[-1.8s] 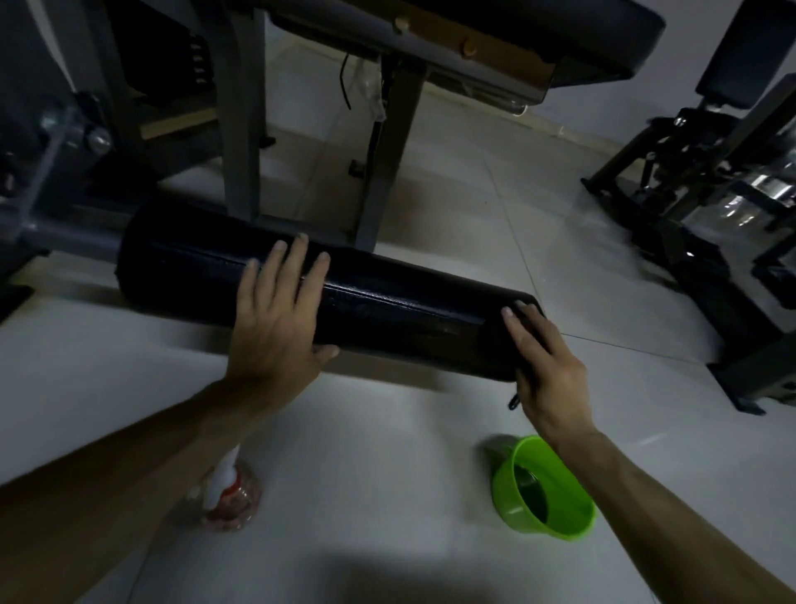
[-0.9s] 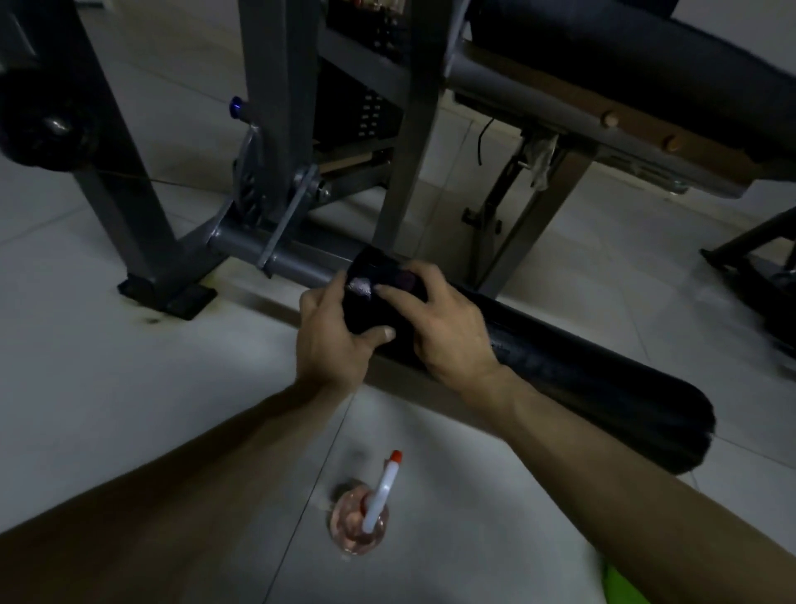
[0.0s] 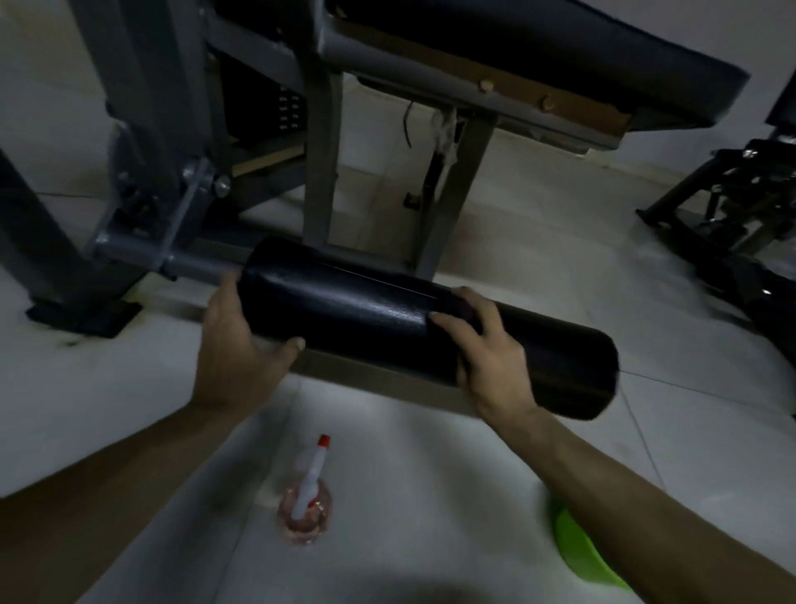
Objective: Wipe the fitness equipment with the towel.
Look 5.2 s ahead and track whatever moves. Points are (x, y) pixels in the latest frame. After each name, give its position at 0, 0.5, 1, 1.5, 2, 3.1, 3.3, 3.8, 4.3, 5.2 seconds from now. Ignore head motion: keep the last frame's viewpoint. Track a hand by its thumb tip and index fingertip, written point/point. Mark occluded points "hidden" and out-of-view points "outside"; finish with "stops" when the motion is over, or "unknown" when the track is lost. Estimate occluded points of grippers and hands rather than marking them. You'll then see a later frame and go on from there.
dark towel: (458, 321) (241, 265) (483, 329) (590, 373) (274, 276) (589, 364) (455, 327) (295, 273) (593, 362) (254, 260)
black padded leg roller: (429, 329) (423, 330) (423, 324) (413, 324) (424, 327) (417, 326) (425, 328) (424, 328) (412, 324) (428, 329)
left hand: (302, 341)/(247, 276) (281, 321)/(245, 277) (333, 314)/(238, 267) (318, 320)/(242, 274) (282, 328)/(244, 278) (316, 338)/(234, 279) (289, 336)/(243, 279) (283, 311)/(244, 262) (337, 317)/(231, 284) (300, 316)/(243, 261)
right hand: (456, 348)/(441, 314) (255, 305)/(233, 267) (500, 365)/(465, 323) (572, 385)/(575, 324) (278, 313)/(260, 269) (566, 400)/(551, 348) (442, 359)/(424, 324) (307, 308)/(278, 272) (594, 404)/(570, 354) (249, 286)/(236, 256)

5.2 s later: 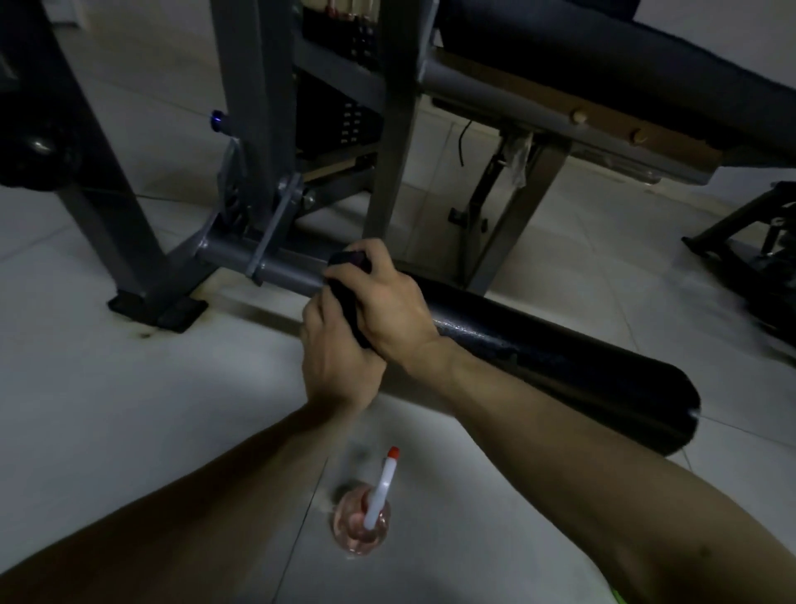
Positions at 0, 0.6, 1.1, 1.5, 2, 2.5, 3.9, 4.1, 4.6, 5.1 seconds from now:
dark towel: (350, 274) (615, 376) (630, 388) (367, 284) (486, 324) (712, 427) (579, 360) (674, 412) (523, 342) (357, 277)
black padded leg roller: (515, 354) (494, 345) (501, 348) (519, 353) (506, 350) (493, 346) (503, 348) (493, 348) (508, 352) (520, 353)
left hand: (386, 331)/(338, 275) (419, 332)/(317, 303) (415, 340)/(336, 290) (390, 339)/(341, 275) (393, 343)/(315, 297) (409, 333)/(331, 294) (415, 347)/(327, 294) (416, 343)/(324, 298) (403, 349)/(332, 289) (388, 333)/(338, 271)
right hand: (344, 299)/(333, 269) (630, 420)/(604, 373) (612, 414)/(593, 370) (370, 308)/(353, 272) (493, 355)/(470, 319) (699, 459)/(680, 409) (589, 400)/(570, 361) (677, 455)/(655, 404) (524, 371)/(508, 339) (377, 312)/(355, 279)

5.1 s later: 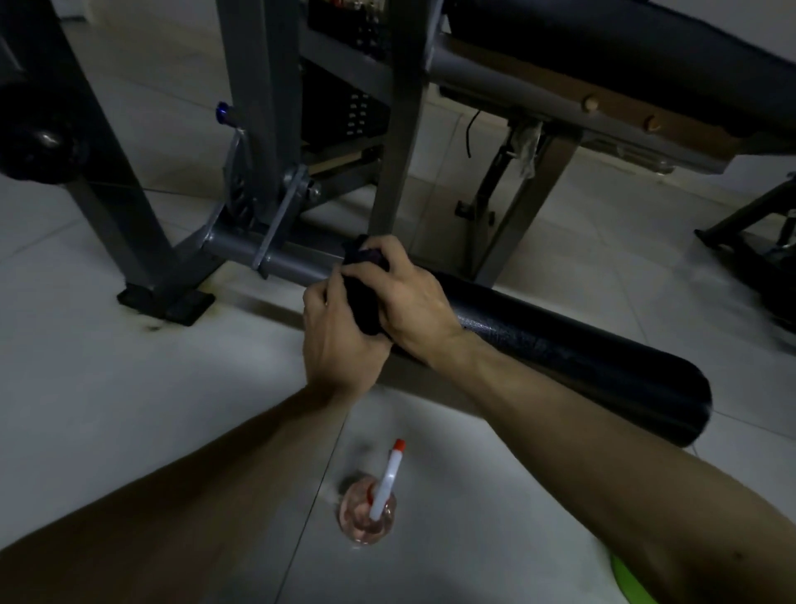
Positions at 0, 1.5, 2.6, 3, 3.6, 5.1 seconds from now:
dark towel: (364, 269) (334, 270) (679, 397) (490, 316) (431, 313) (355, 271)
black padded leg roller: (529, 346) (521, 347) (507, 343) (513, 344) (516, 345) (523, 345)
left hand: (395, 325)/(345, 264) (373, 314)/(337, 274) (421, 307)/(339, 270) (388, 338)/(345, 293) (385, 327)/(346, 288) (378, 315)/(346, 272)
right hand: (384, 305)/(362, 271) (333, 289)/(322, 270) (659, 426)/(644, 379) (480, 340)/(465, 311) (453, 341)/(434, 314) (360, 298)/(344, 273)

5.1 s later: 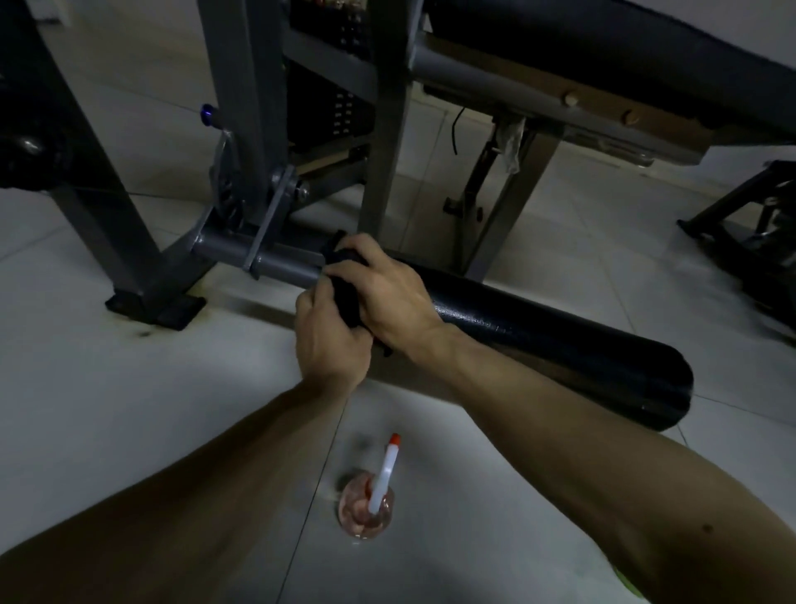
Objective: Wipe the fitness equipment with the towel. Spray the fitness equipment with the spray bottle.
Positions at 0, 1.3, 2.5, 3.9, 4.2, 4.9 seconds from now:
dark towel: (346, 269) (467, 315) (692, 410) (311, 435) (132, 468) hidden
pink spray bottle with white and red nozzle: (368, 497) (368, 497) (368, 497) (370, 501) (317, 472) hidden
black padded leg roller: (512, 336) (506, 337) (493, 332) (528, 330) stops
left hand: (370, 312)/(337, 270) (408, 329)/(328, 290) (424, 302)/(320, 289) (285, 423)/(297, 415) (92, 426)/(110, 440) unknown
right hand: (352, 296)/(335, 271) (458, 335)/(442, 312) (676, 438)/(655, 390) (366, 478)/(388, 479) (312, 419)/(314, 434) unknown

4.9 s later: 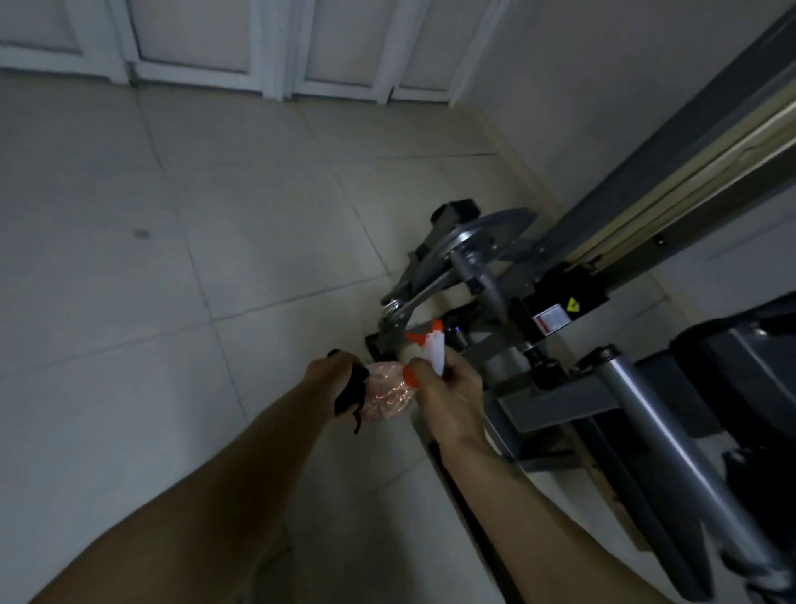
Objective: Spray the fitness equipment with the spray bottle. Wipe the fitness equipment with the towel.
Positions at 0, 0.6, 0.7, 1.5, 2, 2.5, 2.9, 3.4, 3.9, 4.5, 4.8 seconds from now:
dark towel: (351, 386) (479, 258) (482, 249) (553, 209) (560, 221) (531, 241) (475, 302) (488, 282) (474, 293) (486, 285) (484, 285)
pink spray bottle with white and red nozzle: (396, 382) (479, 355) (459, 371) (566, 277) (610, 277) stops
left hand: (360, 367)/(359, 373) (499, 249)/(493, 253) (505, 240)/(496, 241) (582, 200)/(558, 213) (580, 221)/(566, 229) (561, 250)/(540, 272) (469, 260)/(479, 254) (470, 271)/(475, 257) stops
right hand: (416, 362)/(417, 356) (513, 294)/(529, 279) (493, 296)/(492, 305) (617, 238)/(649, 237) (638, 240)/(686, 258) (547, 228)/(557, 238) (470, 303)/(482, 308) (502, 280)/(485, 287) (490, 299)/(481, 295) (495, 287)/(493, 282) (494, 288)/(492, 283)

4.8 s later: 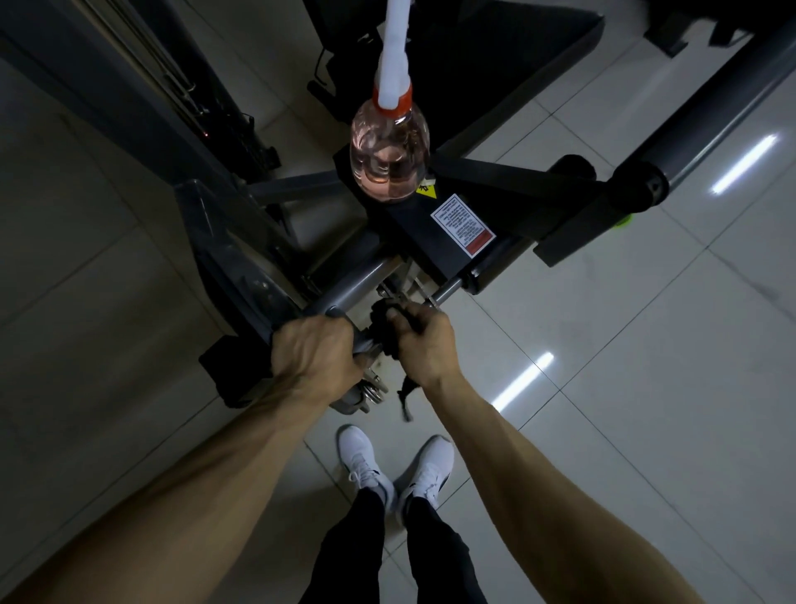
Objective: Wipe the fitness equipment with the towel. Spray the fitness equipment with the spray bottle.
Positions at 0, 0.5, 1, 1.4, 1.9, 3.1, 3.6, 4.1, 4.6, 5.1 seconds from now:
dark towel: (391, 326) (375, 316) (388, 360) (372, 365) (376, 339) (335, 244) (340, 175) (359, 175) (403, 401) (428, 375)
pink spray bottle with white and red nozzle: (391, 137) (391, 137) (391, 137) (391, 137) (391, 137) (391, 137) (391, 137) (396, 158) (461, 357) (468, 362)
left hand: (371, 351)/(337, 345) (370, 351)/(338, 343) (363, 355)/(336, 337) (357, 357)/(335, 341) (364, 351)/(338, 343) (294, 227)/(359, 267) (319, 92)/(349, 130) (332, 126)/(371, 125) (377, 382)/(392, 383) (405, 369)/(419, 365)
right hand: (392, 311)/(380, 314) (366, 315)/(365, 310) (395, 337)/(382, 344) (390, 342)/(380, 333) (371, 346)/(362, 319) (351, 245)/(349, 208) (400, 138)/(420, 106) (394, 189)/(371, 47) (469, 388)/(457, 336) (431, 357)/(429, 344)

